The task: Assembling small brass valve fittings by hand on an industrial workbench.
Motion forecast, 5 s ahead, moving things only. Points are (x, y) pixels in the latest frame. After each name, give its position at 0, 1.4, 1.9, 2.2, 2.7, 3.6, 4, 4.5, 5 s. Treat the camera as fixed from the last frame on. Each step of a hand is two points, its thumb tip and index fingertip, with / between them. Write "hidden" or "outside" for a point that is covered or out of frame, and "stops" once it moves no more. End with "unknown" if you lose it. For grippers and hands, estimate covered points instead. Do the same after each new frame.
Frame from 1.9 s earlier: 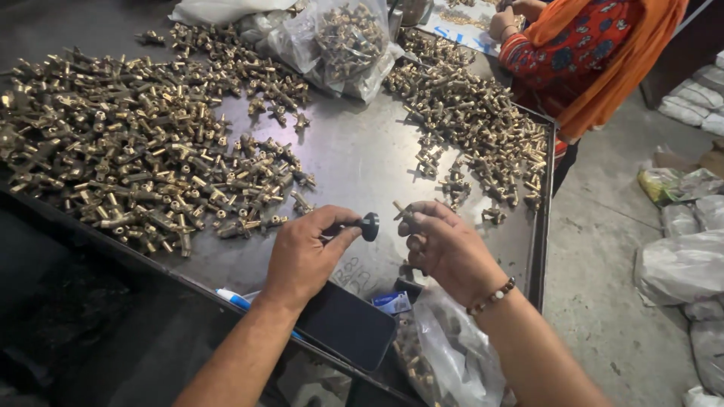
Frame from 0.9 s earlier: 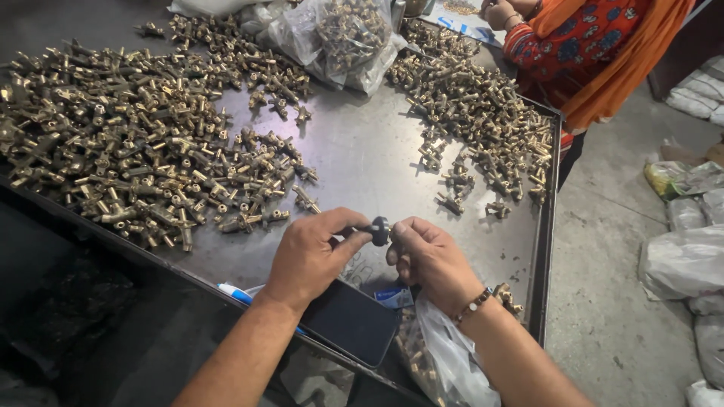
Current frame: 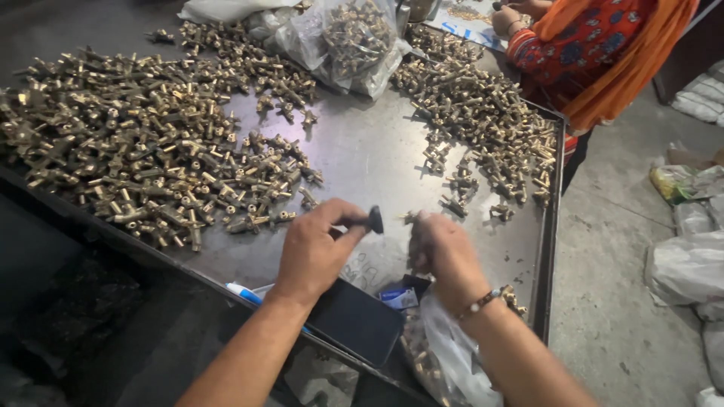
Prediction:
black knob tool: (373, 219) (366, 214) (355, 215) (367, 222) (348, 208) (370, 216) (374, 214) (370, 223) (382, 226)
brass valve fitting: hidden (387, 215) (374, 215) (372, 221) hidden hidden hidden hidden hidden
brass valve fitting: (454, 206) (454, 206) (454, 206) (454, 206) (454, 206) (416, 198) (392, 218) (389, 225) (395, 227)
left hand: (364, 228)/(360, 214) (358, 225)/(356, 211) (347, 226)/(347, 211) (358, 233)/(354, 217) (341, 216)/(335, 205) (363, 224)/(359, 215) (366, 223)/(363, 212) (359, 227)/(361, 218) (369, 237)/(369, 222)
right hand: (422, 215)/(413, 234) (390, 215)/(386, 211) (379, 219)/(378, 212) (378, 212)/(372, 217) (368, 195)/(375, 148) (418, 198)/(420, 193) (400, 213)/(392, 216) (391, 228)/(384, 219) (397, 215)/(399, 239)

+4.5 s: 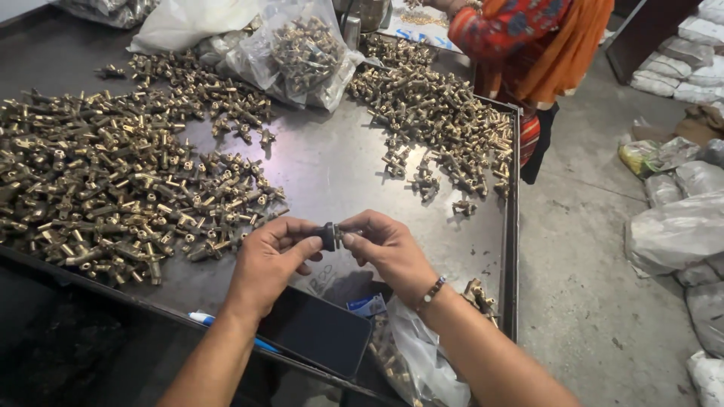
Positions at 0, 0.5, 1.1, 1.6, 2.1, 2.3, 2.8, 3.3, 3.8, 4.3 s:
black knob tool: (327, 236) (334, 239) (311, 218) (318, 232) (322, 236) (325, 235) (321, 227) (319, 223) (325, 234) (335, 235)
brass valve fitting: (344, 236) (353, 237) (372, 201) hidden hidden hidden hidden hidden hidden hidden
brass valve fitting: hidden hidden hidden hidden (378, 181) (351, 211) (349, 209) (344, 222) (343, 232) (355, 233)
left hand: (316, 242)/(318, 233) (323, 250)/(321, 236) (304, 226)/(296, 217) (312, 242)/(304, 232) (315, 245)/(307, 234) (317, 245)/(310, 235) (314, 237)/(308, 228) (312, 233)/(306, 223) (317, 243)/(316, 227) (324, 246)/(320, 233)
right hand: (346, 240)/(340, 231) (353, 225)/(358, 248) (377, 193)/(371, 210) (369, 174)/(377, 145) (370, 191)/(366, 177) (359, 231)/(352, 202) (348, 217)/(352, 207) (355, 218)/(346, 225) (345, 238)/(339, 230) (358, 221)/(361, 242)

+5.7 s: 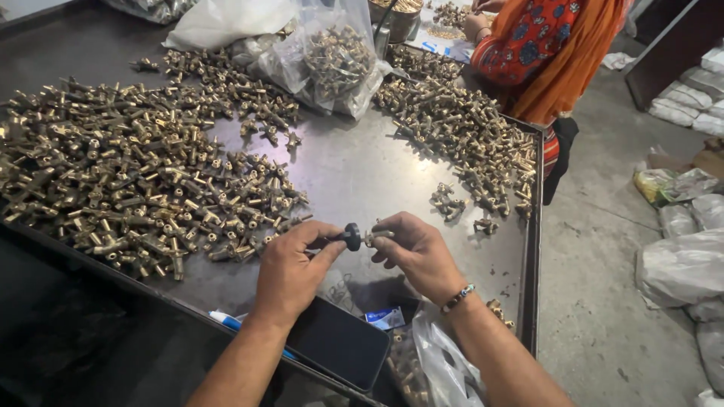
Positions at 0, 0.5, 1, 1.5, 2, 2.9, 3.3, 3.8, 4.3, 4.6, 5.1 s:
brass valve fitting: (379, 236) (378, 233) (372, 241) (374, 246) (306, 187) hidden hidden hidden hidden hidden hidden
brass valve fitting: (392, 221) (392, 221) (392, 221) (392, 221) (392, 221) (378, 226) (370, 235) (367, 238) (418, 218) hidden hidden
left hand: (342, 244)/(338, 232) (343, 244)/(341, 231) (344, 249)/(345, 237) (344, 254)/(345, 240) (333, 237)/(327, 229) (339, 239)/(334, 227) (343, 245)/(340, 233) (343, 250)/(339, 236) (352, 244)/(345, 235) (345, 254)/(341, 242) (348, 258)/(344, 246)
right hand: (378, 242)/(376, 232) (380, 236)/(378, 228) (373, 250)/(371, 237) (374, 244)/(370, 240) (370, 196)/(362, 152) (385, 230)/(379, 222) (379, 231)/(369, 236) (370, 235)/(365, 241) (426, 199)/(414, 216) (372, 218)/(372, 188) (419, 210)/(430, 200)

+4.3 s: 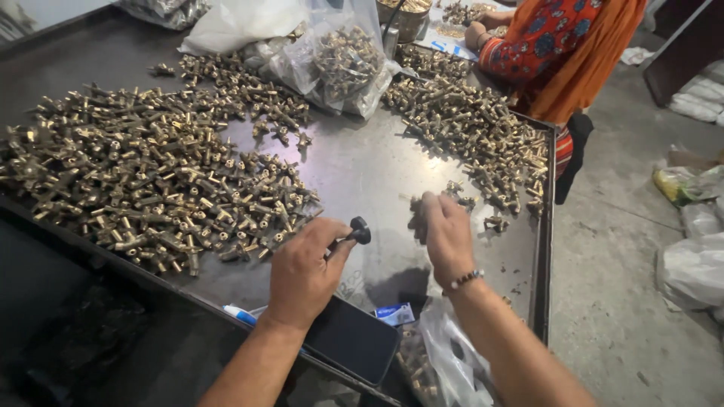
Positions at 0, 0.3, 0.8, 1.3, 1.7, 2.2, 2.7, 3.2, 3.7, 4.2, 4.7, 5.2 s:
black knob tool: (359, 231) (355, 239) (358, 246) (357, 247) (356, 243) (349, 225) (354, 235) (352, 238) (338, 233) (345, 233) (353, 239) (355, 238)
brass valve fitting: hidden hidden (429, 204) (411, 205) (397, 207) (391, 210) (373, 234) (370, 238) hidden hidden hidden hidden
brass valve fitting: hidden hidden hidden hidden hidden (373, 243) (373, 243) (373, 243) (373, 243) (374, 225) (371, 238) (374, 237)
left hand: (352, 242)/(344, 233) (346, 251)/(341, 239) (348, 256)/(345, 244) (349, 257)/(344, 245) (349, 254)/(344, 242) (342, 236)/(336, 226) (345, 244)/(341, 229) (342, 248)/(340, 234) (333, 243)/(327, 229) (340, 242)/(334, 229) (343, 245)/(338, 232) (343, 248)/(342, 234)
right hand: (426, 195)/(415, 213) (372, 216)/(372, 186) (420, 208)/(431, 197) (391, 231)/(404, 223) (410, 198)/(414, 205) (402, 205)/(389, 201) (374, 240)/(369, 230) (374, 234)/(371, 233) (380, 218)/(369, 177) (377, 233)/(381, 225) (371, 245)/(369, 234) (376, 235)/(370, 233)

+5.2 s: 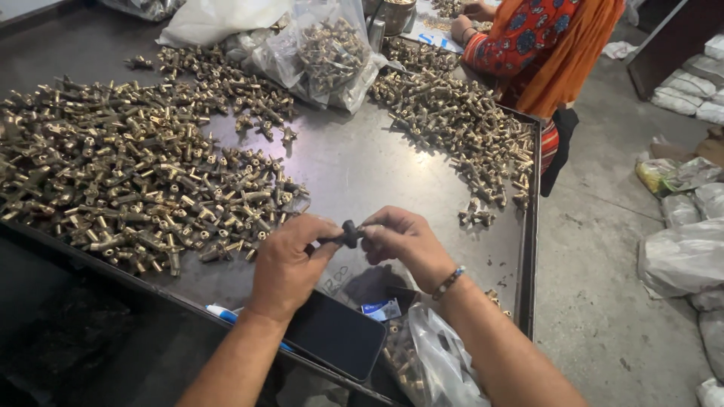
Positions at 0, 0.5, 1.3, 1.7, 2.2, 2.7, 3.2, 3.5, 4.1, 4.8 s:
black knob tool: (348, 234) (332, 229) (342, 236) (341, 237) (346, 233) (347, 235) (347, 241) (362, 240) (341, 235) (350, 238)
brass valve fitting: hidden hidden (392, 248) (386, 239) (379, 228) (371, 237) (369, 241) (381, 237) hidden hidden
brass valve fitting: hidden hidden (475, 240) (475, 240) (475, 240) (475, 240) (475, 240) (475, 240) (472, 233) (395, 232)
left hand: (337, 244)/(336, 230) (326, 237)/(319, 226) (335, 245)/(331, 231) (335, 246)/(330, 232) (339, 244)/(335, 230) (339, 244)/(335, 231) (339, 249)/(339, 232) (348, 247)/(346, 233) (334, 244)/(328, 232) (342, 248)/(337, 234)
right hand: (370, 231)/(365, 229) (359, 226)/(363, 176) (400, 213)/(402, 211) (366, 269)/(381, 252) (389, 224)/(381, 222) (375, 243)/(373, 233) (370, 246)/(368, 236) (391, 231)/(386, 229) (464, 222)/(462, 202) (400, 224)/(394, 227)

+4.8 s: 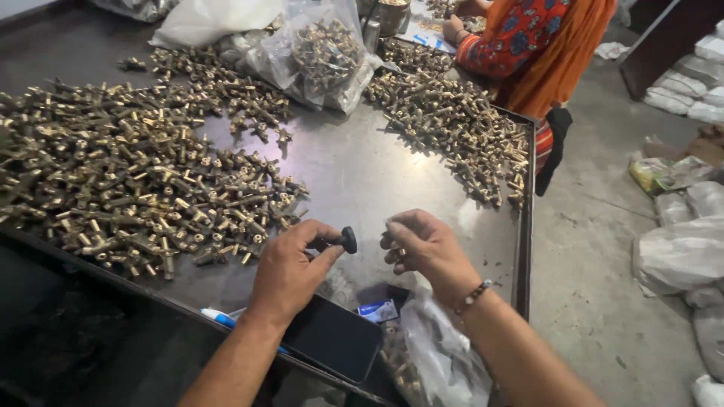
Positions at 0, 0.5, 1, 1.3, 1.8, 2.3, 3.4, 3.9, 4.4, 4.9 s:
black knob tool: (347, 240) (346, 238) (350, 243) (340, 241) (327, 261) (306, 287) (271, 371) (303, 277) (315, 261) (318, 267)
brass valve fitting: (393, 234) (373, 236) (372, 243) (367, 242) (385, 238) hidden hidden hidden hidden hidden
handful of brass valve fittings: hidden hidden hidden hidden hidden hidden (391, 185) (383, 214) (423, 216) (423, 216)
brass valve fitting: hidden hidden hidden hidden hidden hidden hidden hidden (348, 243) (380, 213)
left hand: (340, 250)/(334, 236) (339, 247)/(335, 233) (340, 250)/(338, 236) (329, 248)/(334, 235) (318, 271)/(311, 259) (296, 301)/(290, 287) (263, 380)/(258, 361) (294, 290)/(287, 278) (307, 273)/(301, 260) (309, 278)/(304, 263)
right hand: (397, 226)/(391, 228) (380, 247)/(375, 234) (372, 250)/(368, 239) (365, 249)/(361, 238) (384, 238)/(375, 236) (371, 222)/(380, 178) (380, 203)/(385, 177) (372, 241)/(373, 211) (346, 253)/(349, 242) (378, 221)/(380, 210)

